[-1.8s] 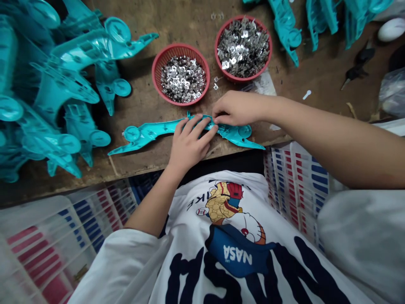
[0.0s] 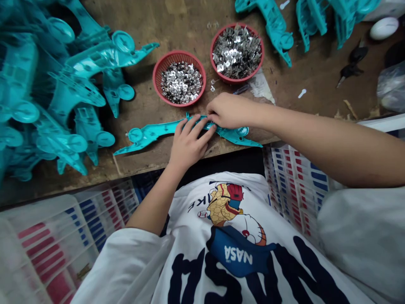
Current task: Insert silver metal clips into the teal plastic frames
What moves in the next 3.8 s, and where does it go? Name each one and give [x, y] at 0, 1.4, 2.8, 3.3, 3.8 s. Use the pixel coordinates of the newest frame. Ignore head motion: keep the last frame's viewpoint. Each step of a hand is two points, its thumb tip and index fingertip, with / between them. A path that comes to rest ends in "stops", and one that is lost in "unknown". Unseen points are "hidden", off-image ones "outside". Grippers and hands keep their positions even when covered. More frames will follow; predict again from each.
teal plastic frame: [187, 126] [196, 124] [187, 126] [188, 126] [191, 126]
left hand: [204, 140]/[216, 128] [192, 118]/[196, 98] [209, 140]/[218, 120] [208, 139]/[218, 119] [210, 138]/[220, 123]
right hand: [211, 115]/[211, 120] [226, 115]/[228, 112] unknown

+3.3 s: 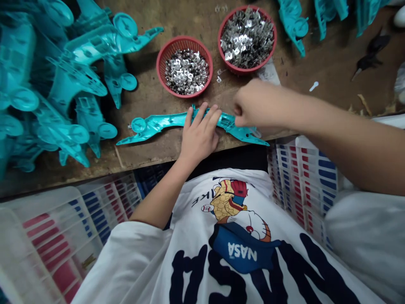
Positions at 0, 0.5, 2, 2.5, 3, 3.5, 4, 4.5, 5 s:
teal plastic frame: [191, 119] [194, 119] [191, 122] [184, 115] outside outside outside outside outside
left hand: [212, 133]/[222, 112] [214, 132]/[224, 117] [211, 135]/[226, 124] [197, 157]/[208, 157] [172, 131]/[182, 130] [175, 132]/[183, 130] [175, 133]/[183, 130] [166, 129]/[171, 125] outside

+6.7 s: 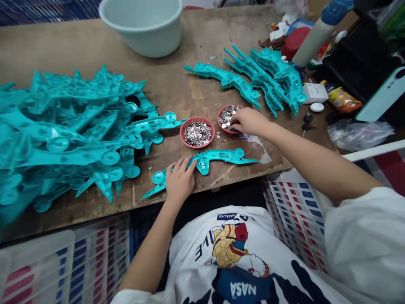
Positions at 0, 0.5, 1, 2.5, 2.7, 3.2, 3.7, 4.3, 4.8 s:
right hand: [233, 124]/[231, 123] [234, 124]/[231, 125] [228, 140]/[224, 141] [242, 102]/[235, 100] [239, 105]/[235, 102] [236, 111]/[235, 112] [236, 111]/[236, 112] [235, 106]/[236, 109] [236, 109]/[235, 108]

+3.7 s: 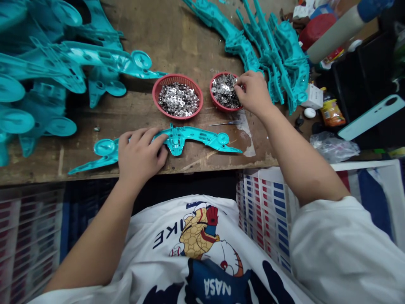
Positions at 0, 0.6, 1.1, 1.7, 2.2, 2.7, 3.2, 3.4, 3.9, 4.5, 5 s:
teal plastic frame: [171, 138] [171, 138] [171, 138] [171, 138] [172, 138] [172, 138] [171, 138] [172, 138] [172, 138] [171, 137] [178, 131]
small silver metal clip: hidden hidden hidden hidden hidden hidden hidden hidden [236, 82] [218, 104] [208, 132]
left hand: [163, 146]/[168, 138] [164, 148]/[170, 138] [164, 147]/[170, 139] [163, 147]/[170, 138] [164, 147]/[171, 138] [163, 145]/[170, 138] [168, 148]/[173, 138] [169, 148]/[173, 137] [170, 147]/[172, 135] [160, 148]/[165, 139] [197, 154]/[204, 140]
right hand: [233, 88]/[233, 90] [234, 80]/[234, 85] [234, 84]/[234, 84] [238, 82]/[234, 82] [240, 80]/[235, 82] [241, 79]/[235, 81] [237, 86]/[232, 86] [240, 87]/[232, 86] [241, 87]/[232, 85] [218, 111]/[211, 110] [209, 134]/[202, 133]

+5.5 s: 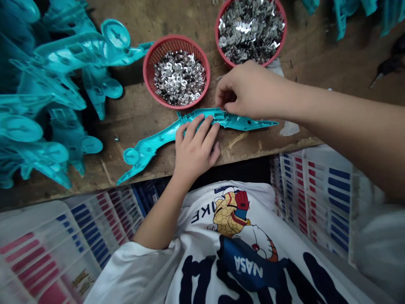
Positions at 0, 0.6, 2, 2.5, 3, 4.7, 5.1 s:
left hand: [215, 144]/[221, 124] [215, 144]/[221, 123] [173, 81]/[177, 82] [179, 83]/[180, 84] [201, 75]/[192, 80] [209, 139]/[209, 117] [208, 138]/[201, 105]
right hand: [225, 108]/[216, 113] [227, 109]/[216, 114] [224, 105]/[218, 108] [223, 106]/[219, 106] [213, 75]/[190, 72] [263, 92]/[256, 93] [231, 113]/[227, 110]

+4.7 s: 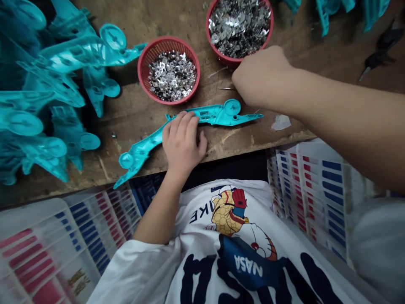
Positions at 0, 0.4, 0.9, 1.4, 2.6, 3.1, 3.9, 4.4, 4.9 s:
teal plastic frame: [179, 124] [179, 124] [175, 126] [175, 127] [174, 127] [138, 136] outside outside outside
thin metal pick tool: [230, 89] hidden hidden hidden [216, 72] [220, 82] [226, 95] stops
left hand: [202, 135]/[202, 113] [202, 134]/[194, 102] [202, 132]/[201, 109] [200, 131]/[195, 105] [203, 134]/[206, 115] [178, 152]/[182, 138] [156, 145]/[165, 135] [163, 146]/[168, 136] [145, 144]/[157, 139]
right hand: [252, 88]/[247, 90] [222, 108]/[219, 106] [222, 106]/[221, 110] unknown

